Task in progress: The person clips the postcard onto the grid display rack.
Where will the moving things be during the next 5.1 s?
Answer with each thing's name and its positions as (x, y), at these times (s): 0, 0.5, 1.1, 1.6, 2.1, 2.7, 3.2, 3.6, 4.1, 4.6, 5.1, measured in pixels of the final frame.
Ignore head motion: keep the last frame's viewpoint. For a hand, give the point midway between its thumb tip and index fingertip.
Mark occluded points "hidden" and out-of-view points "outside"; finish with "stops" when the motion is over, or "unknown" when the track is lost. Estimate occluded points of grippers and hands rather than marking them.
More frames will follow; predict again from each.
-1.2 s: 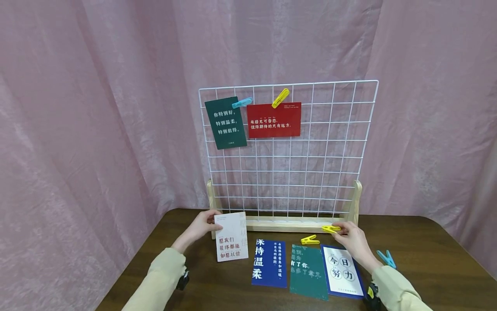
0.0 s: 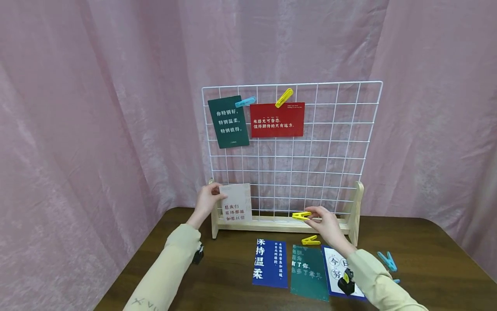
yellow clothespin: (301, 216) (277, 202) (258, 184) (255, 181) (253, 181) (250, 182) stops
left hand: (224, 192) (226, 190) (228, 188) (228, 190) (227, 190) (227, 189) (226, 188) (227, 188) (224, 188) (221, 188) (235, 193)
right hand: (302, 215) (278, 201) (259, 184) (255, 180) (251, 180) (249, 180) (247, 180) (247, 177) (253, 179) (273, 187) (298, 197)

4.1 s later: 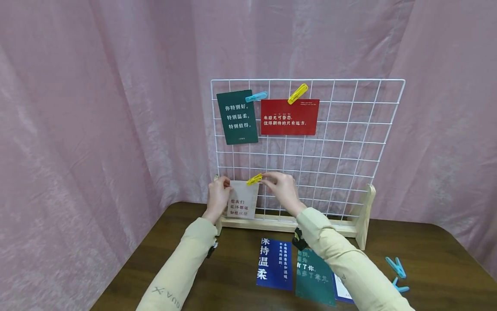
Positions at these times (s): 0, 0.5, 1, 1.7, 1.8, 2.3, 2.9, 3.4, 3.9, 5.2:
left hand: (230, 185) (227, 185) (242, 191) (269, 210) (271, 214) (274, 230) (271, 240) (267, 242) (266, 244) (263, 242)
right hand: (260, 178) (282, 187) (308, 199) (323, 213) (323, 216) (323, 227) (318, 237) stops

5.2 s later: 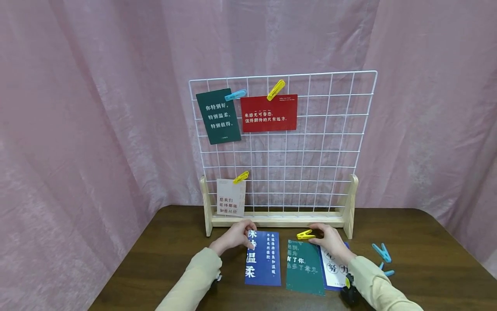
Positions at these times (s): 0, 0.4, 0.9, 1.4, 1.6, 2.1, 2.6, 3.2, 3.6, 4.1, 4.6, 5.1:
dark blue postcard with white text: (262, 257) (262, 258) (263, 253) (264, 237) (265, 229) (266, 211) (268, 205) (267, 200) stops
yellow clothespin: (305, 235) (304, 236) (301, 233) (298, 223) (298, 217) (295, 205) (286, 187) (280, 181) (278, 179) (275, 178) stops
left hand: (253, 239) (253, 237) (252, 229) (252, 217) (254, 209) (256, 193) (257, 189) (257, 186) stops
right hand: (307, 231) (306, 234) (303, 232) (300, 222) (301, 218) (297, 204) (289, 186) (282, 179) (279, 177) (276, 177) stops

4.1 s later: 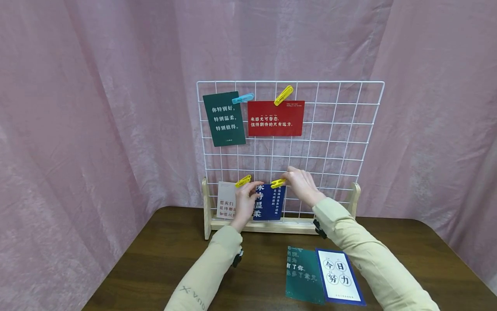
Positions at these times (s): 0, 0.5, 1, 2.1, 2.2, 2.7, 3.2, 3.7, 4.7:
left hand: (259, 188) (259, 188) (258, 188) (262, 192) (267, 196) (287, 218) (296, 239) (295, 248) (292, 253)
right hand: (279, 181) (276, 182) (277, 180) (322, 198) (326, 202) (347, 220) (370, 246) (377, 268) (379, 278)

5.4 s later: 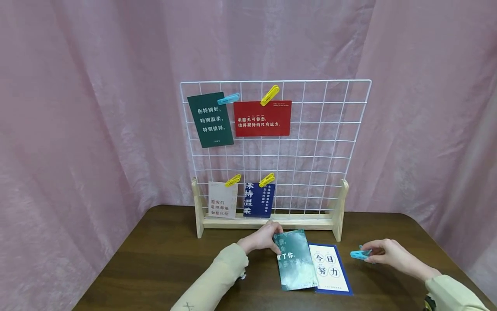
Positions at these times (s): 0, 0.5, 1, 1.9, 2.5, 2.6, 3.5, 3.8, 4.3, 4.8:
green postcard with faded text: (296, 260) (296, 247) (293, 227) (298, 209) (298, 207) (297, 206) (296, 205) stops
light blue clothespin: (360, 255) (352, 244) (344, 228) (324, 194) (322, 190) (322, 189) (320, 185) stops
left hand: (279, 243) (280, 227) (279, 210) (284, 195) (285, 194) stops
right hand: (359, 255) (352, 242) (344, 227) (327, 194) (325, 187) stops

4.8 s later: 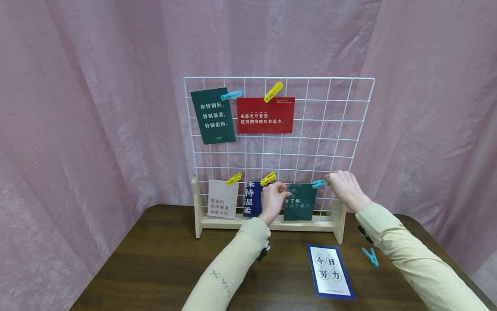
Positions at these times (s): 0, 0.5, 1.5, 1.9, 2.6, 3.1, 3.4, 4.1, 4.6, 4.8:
left hand: (287, 190) (287, 190) (284, 190) (281, 188) (285, 205) (292, 227) (300, 238) (310, 248) (312, 252) (312, 253)
right hand: (326, 184) (326, 185) (321, 181) (326, 188) (346, 212) (360, 229) (365, 234) (370, 247) (369, 252) (368, 254)

